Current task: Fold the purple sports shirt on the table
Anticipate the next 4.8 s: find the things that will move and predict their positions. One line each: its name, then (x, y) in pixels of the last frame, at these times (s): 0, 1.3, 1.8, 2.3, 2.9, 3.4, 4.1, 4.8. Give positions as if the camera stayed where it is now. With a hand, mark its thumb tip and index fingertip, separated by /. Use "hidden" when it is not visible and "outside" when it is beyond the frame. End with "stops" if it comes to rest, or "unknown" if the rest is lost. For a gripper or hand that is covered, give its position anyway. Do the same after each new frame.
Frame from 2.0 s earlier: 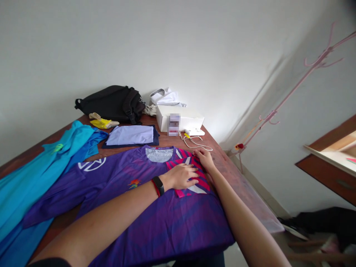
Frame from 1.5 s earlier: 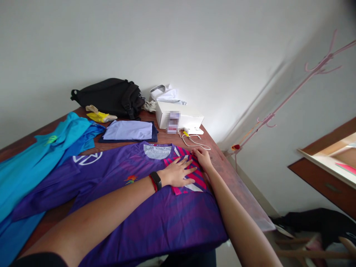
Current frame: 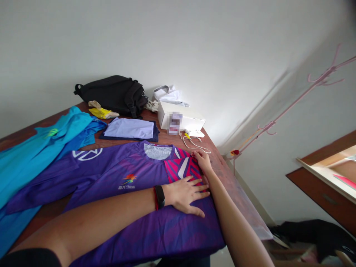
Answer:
purple sports shirt: (149, 206) (149, 210) (138, 214) (134, 208) (111, 221) (115, 218) (132, 207) (145, 208)
left hand: (206, 220)/(210, 195) (208, 222)/(211, 196) (134, 174)/(134, 163) (67, 174)/(70, 163) (86, 145)/(91, 146) (93, 149)/(99, 148) (98, 157)/(109, 135) (107, 151)/(113, 145)
right hand: (194, 151)/(192, 155) (193, 151)/(191, 155) (192, 153)/(191, 154) (186, 147)/(185, 146) (80, 168)/(90, 159) (89, 164)/(103, 152) (99, 166)/(102, 159) (106, 164)/(108, 155)

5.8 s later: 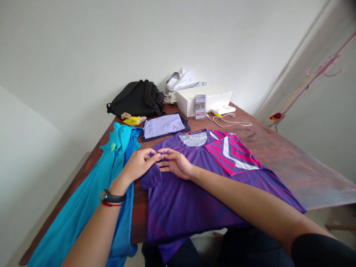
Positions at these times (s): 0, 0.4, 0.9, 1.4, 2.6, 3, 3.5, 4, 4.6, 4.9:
purple sports shirt: (209, 189) (209, 187) (210, 189) (209, 188) (209, 188) (210, 189) (208, 187) (208, 187) (201, 190) (203, 191)
left hand: (160, 156)/(158, 156) (161, 163)/(161, 156) (154, 158)/(156, 154) (158, 160)/(161, 155) (159, 159)/(162, 149) (151, 153)/(155, 149) (157, 149)/(158, 146) (160, 153)/(158, 146) (165, 173)/(161, 146) (174, 182)/(170, 153)
right hand: (164, 158)/(159, 151) (163, 159)/(162, 155) (159, 159)/(160, 157) (157, 159)/(159, 160) (163, 153)/(163, 154) (158, 156)/(159, 157) (166, 143)/(168, 147) (170, 145)/(174, 150) (174, 147)/(173, 139) (177, 156)/(177, 143)

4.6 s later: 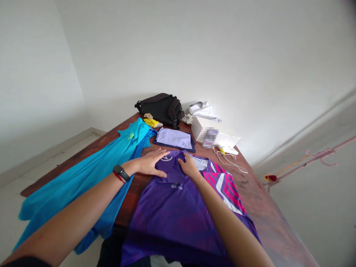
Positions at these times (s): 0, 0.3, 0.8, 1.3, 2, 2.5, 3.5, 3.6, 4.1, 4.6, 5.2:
left hand: (166, 176)/(170, 153) (170, 188)/(174, 162) (157, 192)/(166, 160) (167, 168)/(167, 153) (173, 184)/(178, 166) (173, 186)/(178, 166) unknown
right hand: (178, 160)/(180, 153) (178, 168)/(182, 158) (181, 172)/(180, 165) (182, 171)/(181, 166) (183, 171)/(182, 167) (183, 171)/(181, 167) (216, 176)/(217, 168) (217, 176)/(218, 167) (221, 174)/(224, 169) (213, 180)/(214, 169) (213, 180)/(213, 169)

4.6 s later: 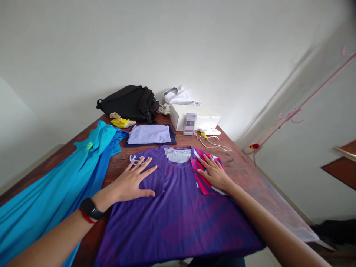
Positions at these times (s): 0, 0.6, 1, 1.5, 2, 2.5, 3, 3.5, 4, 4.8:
purple sports shirt: (178, 207) (178, 207) (178, 207) (178, 207) (178, 207) (179, 213) (175, 217) (173, 216) (173, 219) (166, 223)
left hand: (153, 194)/(157, 167) (155, 189)/(159, 164) (155, 183)/(158, 166) (162, 180)/(162, 164) (162, 186)/(162, 168) (221, 248)/(216, 238) outside/(242, 254) (237, 224)/(228, 219) (234, 212)/(230, 211) (210, 207)/(209, 215)
right hand: (197, 170)/(198, 157) (197, 170)/(197, 157) (225, 163)/(220, 157) (223, 186)/(219, 170) (228, 192)/(227, 175) (254, 241)/(270, 246) (246, 229)/(254, 234) (240, 209)/(243, 211) (245, 264)/(245, 262) (223, 203)/(222, 194)

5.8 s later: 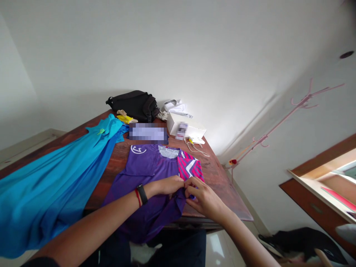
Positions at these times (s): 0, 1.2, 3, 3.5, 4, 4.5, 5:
purple sports shirt: (155, 188) (155, 190) hidden hidden (178, 225) (168, 195) (166, 196)
left hand: (188, 186)/(184, 195) (176, 185)/(185, 175) unknown
right hand: (188, 199)/(186, 200) (194, 170)/(194, 168) unknown

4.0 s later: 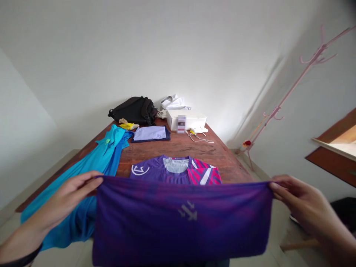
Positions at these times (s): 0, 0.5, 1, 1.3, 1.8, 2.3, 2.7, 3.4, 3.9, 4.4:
purple sports shirt: (181, 208) (176, 186) (176, 187) (176, 186) (176, 186) (176, 186) (176, 186) (175, 183) (175, 187) (158, 185)
left hand: (102, 180)/(103, 181) (138, 157)/(134, 161) (139, 154)/(136, 157) (166, 168)/(169, 159) (164, 171)/(167, 161) (146, 171)/(147, 160) (141, 171)/(142, 161) (118, 207)/(133, 194) (121, 211)/(134, 198) (193, 188)/(190, 167)
right hand: (269, 188)/(270, 184) (216, 159)/(218, 162) (215, 158)/(217, 161) (188, 164)/(189, 154) (189, 168)/(189, 158) (204, 167)/(204, 159) (213, 164)/(210, 157) (221, 203)/(230, 210) (228, 204)/(231, 203) (204, 170)/(199, 164)

